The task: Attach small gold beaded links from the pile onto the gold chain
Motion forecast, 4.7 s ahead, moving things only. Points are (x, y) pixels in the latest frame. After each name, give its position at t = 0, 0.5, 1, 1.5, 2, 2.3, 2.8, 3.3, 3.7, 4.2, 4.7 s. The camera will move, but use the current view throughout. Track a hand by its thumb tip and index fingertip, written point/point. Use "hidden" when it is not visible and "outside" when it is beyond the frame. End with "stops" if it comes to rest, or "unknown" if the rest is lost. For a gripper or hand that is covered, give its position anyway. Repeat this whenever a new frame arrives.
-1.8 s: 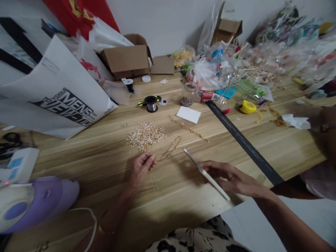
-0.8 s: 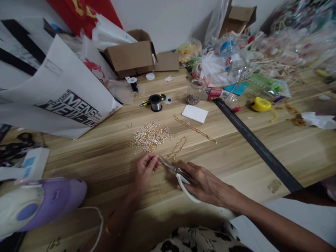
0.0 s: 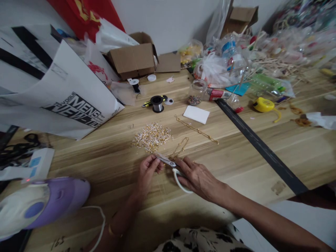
white-handled scissors: (176, 169) (176, 169) (180, 168) (181, 166) (183, 167) (183, 166) (191, 183) (185, 186) stops
gold beaded chain: (178, 149) (178, 149) (178, 149) (178, 149) (178, 149) (178, 149) (177, 152) (176, 152) (179, 146) (180, 146) (163, 157)
right hand: (179, 176)/(173, 162) (179, 177)/(173, 164) (184, 177)/(176, 165) (186, 174)/(178, 163) (186, 173)/(177, 163) (187, 173)/(178, 165) (198, 188)/(190, 183) (183, 180)/(181, 178) (162, 162)/(163, 162) (164, 160)/(167, 160) (168, 154)/(165, 154)

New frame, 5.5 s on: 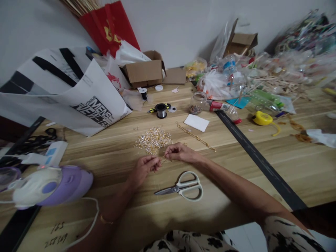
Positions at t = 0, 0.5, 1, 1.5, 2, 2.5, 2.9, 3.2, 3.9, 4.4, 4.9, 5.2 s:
gold beaded chain: (165, 160) (169, 163) (170, 165) (171, 163) (169, 164) (165, 167) (165, 167) (165, 167) (163, 163) stops
left hand: (159, 160)/(160, 163) (159, 163)/(156, 168) (158, 180)/(154, 184) (160, 179)/(157, 185) (157, 179)/(154, 185) (154, 180)/(153, 185) (152, 181)/(152, 185) (150, 181)/(150, 185) (152, 182)/(150, 186) (149, 179)/(146, 186) (145, 181)/(142, 187) (151, 174)/(157, 175)
right hand: (166, 157)/(167, 159) (170, 160)/(173, 166) (185, 155)/(183, 156) (190, 142)/(189, 142) (186, 143)/(187, 143) (172, 152)/(170, 154) (170, 149)/(166, 151) (170, 149)/(169, 149) (189, 160)/(180, 154) (188, 162)/(181, 157) (190, 157)/(184, 153) (190, 156)/(183, 151)

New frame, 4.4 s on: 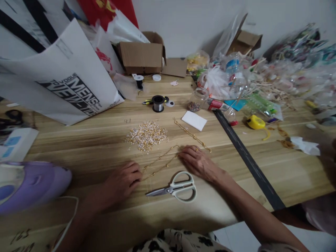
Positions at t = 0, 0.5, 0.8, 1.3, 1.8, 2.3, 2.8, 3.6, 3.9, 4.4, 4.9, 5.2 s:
left hand: (141, 179)/(137, 187) (136, 181)/(132, 187) (143, 174)/(150, 174) (153, 179)/(160, 164) (152, 157)/(152, 160) (150, 149)/(150, 152) (152, 148)/(155, 147) (157, 150)/(157, 151) (155, 146)/(157, 146) (157, 144)/(158, 146) (162, 144)/(164, 145) (163, 139)/(164, 140)
right hand: (185, 162)/(177, 156) (187, 157)/(181, 152) (187, 156)/(180, 150) (186, 156)/(179, 149) (168, 155)/(167, 154) (156, 153)/(155, 153) (164, 144)/(162, 146) (161, 146)/(160, 146) (162, 144)/(160, 146) (161, 145)/(158, 144) (171, 140)/(167, 140) (183, 135)/(181, 137)

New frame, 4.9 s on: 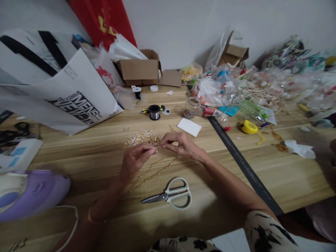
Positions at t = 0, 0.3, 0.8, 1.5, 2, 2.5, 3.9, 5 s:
left hand: (154, 151)/(157, 152) (156, 146)/(157, 147) (160, 153)/(160, 155) (170, 157)/(170, 161) (167, 155)/(168, 158) (134, 181)/(137, 181) (126, 191)/(128, 189) (143, 179)/(146, 179)
right hand: (163, 147)/(160, 147) (175, 142)/(174, 144) (189, 148)/(187, 149) (172, 161)/(172, 160) (185, 148)/(183, 150) (179, 159)/(178, 160) (176, 158)/(175, 157) (178, 156)/(176, 156)

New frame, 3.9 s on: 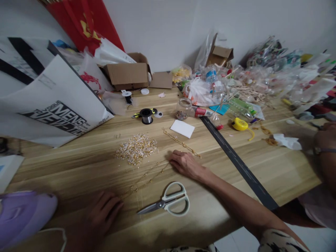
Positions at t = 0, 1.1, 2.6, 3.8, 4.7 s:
left hand: (119, 205)/(121, 202) (136, 189)/(140, 189) (161, 165)/(162, 169) (150, 156)/(152, 158) (155, 118)/(148, 106)
right hand: (171, 162)/(170, 162) (172, 160)/(171, 160) (169, 170)/(163, 166) (212, 169)/(211, 172) (216, 192)/(214, 197)

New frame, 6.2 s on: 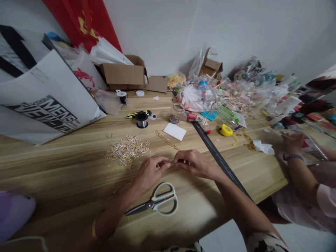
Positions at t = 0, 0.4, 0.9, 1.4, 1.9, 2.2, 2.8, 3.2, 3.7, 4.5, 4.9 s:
left hand: (169, 164)/(171, 164) (168, 171)/(169, 173) (163, 170)/(164, 175) (151, 161)/(152, 164) (148, 169)/(149, 171) (148, 170)/(149, 172) (128, 157)/(130, 157) (130, 162)/(131, 165) (129, 160)/(132, 162) (129, 157)/(128, 156) (128, 155)/(127, 155)
right hand: (178, 165)/(176, 165) (170, 167)/(169, 169) (168, 170)/(166, 170) (186, 150)/(186, 152) (163, 161)/(162, 162) stops

